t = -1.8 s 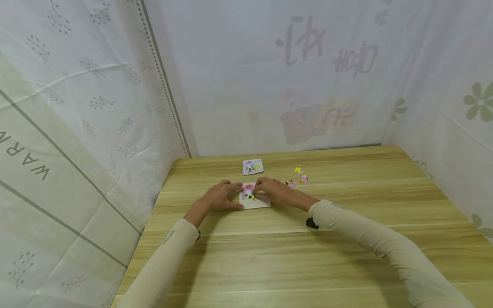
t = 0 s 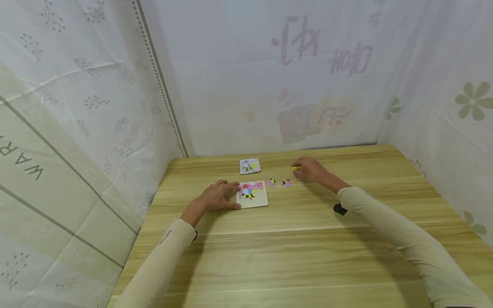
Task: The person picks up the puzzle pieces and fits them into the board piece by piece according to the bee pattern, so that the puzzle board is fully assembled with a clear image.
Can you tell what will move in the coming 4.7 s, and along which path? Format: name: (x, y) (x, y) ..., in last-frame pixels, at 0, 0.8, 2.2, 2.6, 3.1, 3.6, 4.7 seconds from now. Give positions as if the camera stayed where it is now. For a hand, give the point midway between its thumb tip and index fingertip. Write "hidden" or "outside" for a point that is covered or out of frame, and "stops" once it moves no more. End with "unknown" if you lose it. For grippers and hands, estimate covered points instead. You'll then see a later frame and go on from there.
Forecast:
yellow bee-face puzzle piece: (294, 169) (287, 172) (264, 185) (259, 191) stops
right hand: (288, 170) (281, 173) (262, 187) (257, 192) (255, 195) (254, 196) (261, 189)

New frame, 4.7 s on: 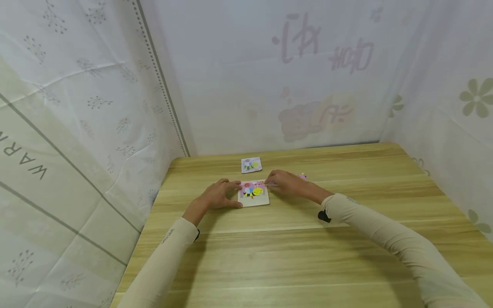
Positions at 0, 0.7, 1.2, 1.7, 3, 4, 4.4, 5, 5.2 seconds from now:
pink puzzle piece with striped bee tail: (271, 182) (273, 181) (271, 182) (265, 184) (246, 196) (244, 198) stops
right hand: (263, 188) (267, 183) (266, 183) (259, 187) (240, 200) (238, 203) (238, 204) (241, 204) (244, 203)

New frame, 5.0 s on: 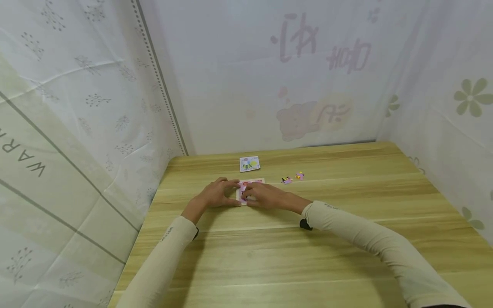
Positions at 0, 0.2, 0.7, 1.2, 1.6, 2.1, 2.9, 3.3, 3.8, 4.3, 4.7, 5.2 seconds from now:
pink puzzle piece with black-and-yellow bee belly: (287, 181) (287, 181) (287, 181) (286, 181) (286, 181) (284, 181) (262, 187) (255, 194) (251, 197) stops
right hand: (239, 203) (242, 202) (256, 193) (272, 186) (281, 183) (279, 184) (258, 189) (251, 196) (247, 199) stops

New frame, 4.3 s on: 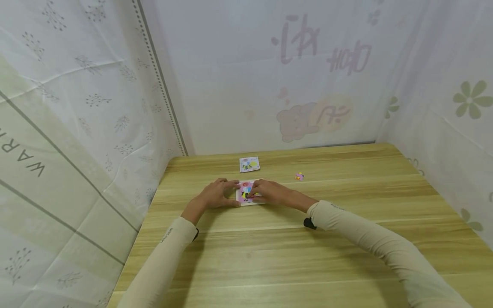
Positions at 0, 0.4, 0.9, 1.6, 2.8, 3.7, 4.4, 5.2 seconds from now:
pink puzzle piece with orange patch: (300, 176) (300, 176) (300, 176) (300, 176) hidden (297, 177) (290, 179) (281, 183)
right hand: (245, 200) (245, 201) (245, 202) (253, 200) (288, 181) (291, 178) (284, 180) (275, 185)

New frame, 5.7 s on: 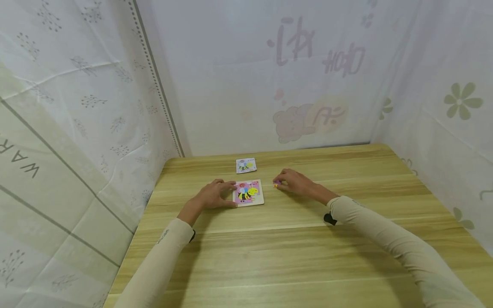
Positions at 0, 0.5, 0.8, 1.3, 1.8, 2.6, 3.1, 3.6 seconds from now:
pink puzzle piece with orange patch: (277, 184) (273, 185) (272, 186) (267, 188) (260, 194) (257, 199) stops
right hand: (271, 186) (269, 187) (266, 188) (260, 190) (255, 195) (251, 201) stops

